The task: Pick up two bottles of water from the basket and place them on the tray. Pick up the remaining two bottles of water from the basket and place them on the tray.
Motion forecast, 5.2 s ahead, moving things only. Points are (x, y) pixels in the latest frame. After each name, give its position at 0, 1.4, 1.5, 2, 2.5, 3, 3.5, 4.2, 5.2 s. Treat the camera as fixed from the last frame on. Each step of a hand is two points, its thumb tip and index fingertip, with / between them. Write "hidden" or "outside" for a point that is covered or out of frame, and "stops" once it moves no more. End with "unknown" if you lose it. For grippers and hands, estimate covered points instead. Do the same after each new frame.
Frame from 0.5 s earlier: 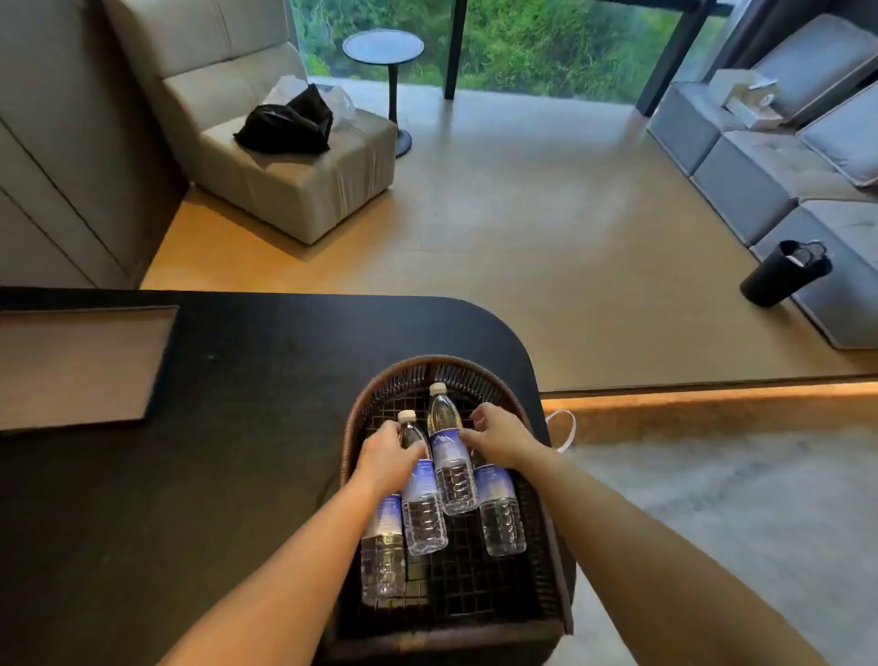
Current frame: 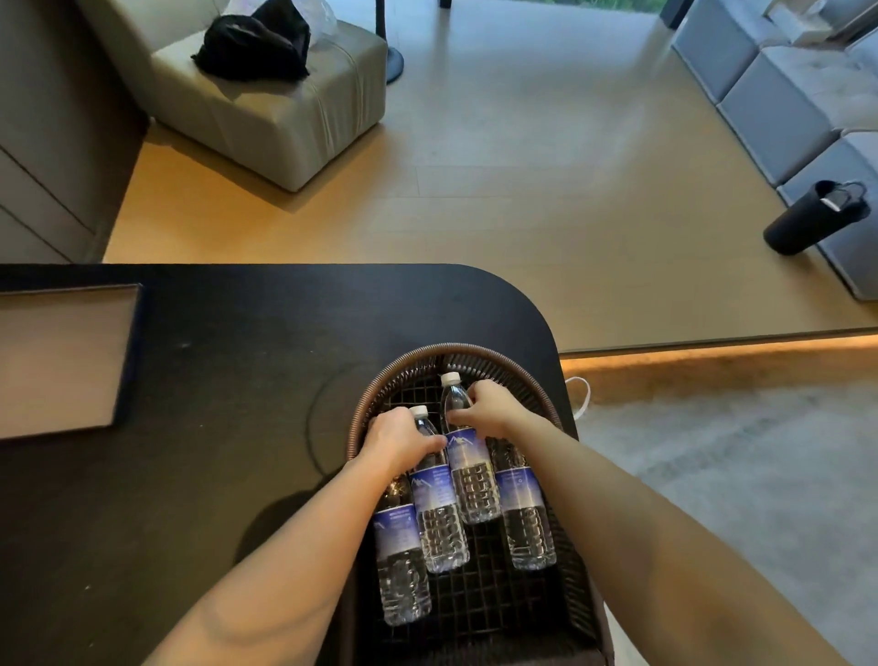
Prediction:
clear water bottle with blue label: (435, 490) (368, 645) outside outside outside outside outside outside outside
clear water bottle with blue label: (468, 450) outside outside outside outside outside outside outside outside
left hand: (445, 440)/(423, 443) outside/(374, 588) outside/(319, 631) outside outside outside outside outside (85, 654)/(89, 646)
right hand: (451, 420)/(465, 415) outside/(511, 628) outside outside outside outside outside outside (194, 649)/(236, 619)

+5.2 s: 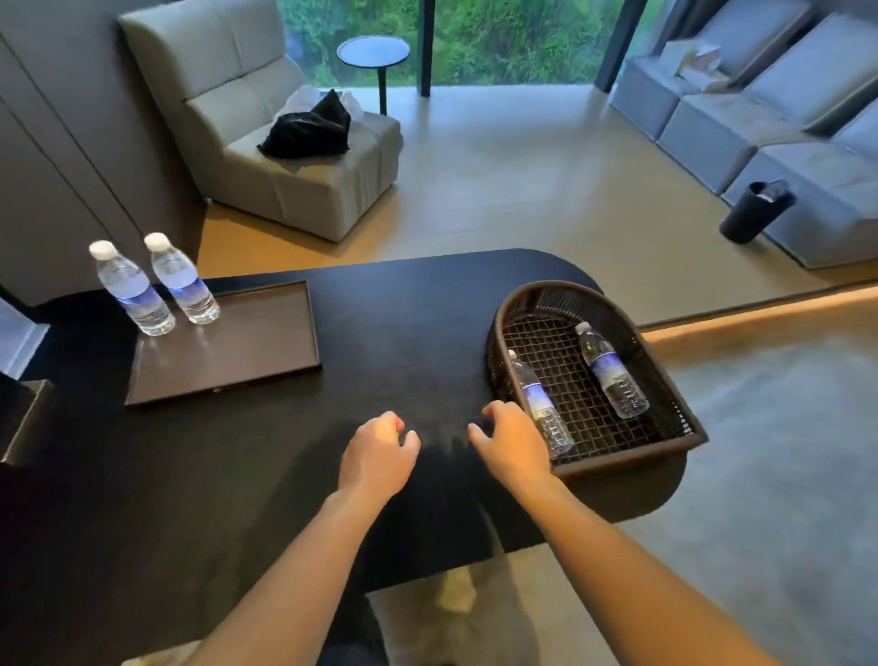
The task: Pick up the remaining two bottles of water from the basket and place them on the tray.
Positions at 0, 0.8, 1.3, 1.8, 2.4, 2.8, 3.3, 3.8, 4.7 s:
clear water bottle with blue label: (539, 404) (535, 402) (534, 401) (545, 394) (572, 356) (484, 392) (269, 439) (134, 390) (125, 315)
clear water bottle with blue label: (610, 371) (616, 355) (594, 370) (599, 368) (632, 358) (558, 385) (358, 413) (212, 370) (166, 305)
left hand: (409, 430)/(402, 436) (564, 376)/(524, 369) (549, 369)/(519, 364) (565, 369)/(541, 360) (598, 346)/(571, 321) (511, 390)/(487, 356) (289, 430)/(253, 402) (140, 379)/(110, 358) (135, 314)/(100, 291)
right hand: (469, 423)/(481, 414) (609, 363)/(621, 357) (578, 355)/(596, 346) (581, 355)/(594, 347) (615, 360)/(634, 332) (541, 392)/(564, 350) (337, 425)/(358, 380) (191, 380)/(210, 343) (147, 312)/(173, 283)

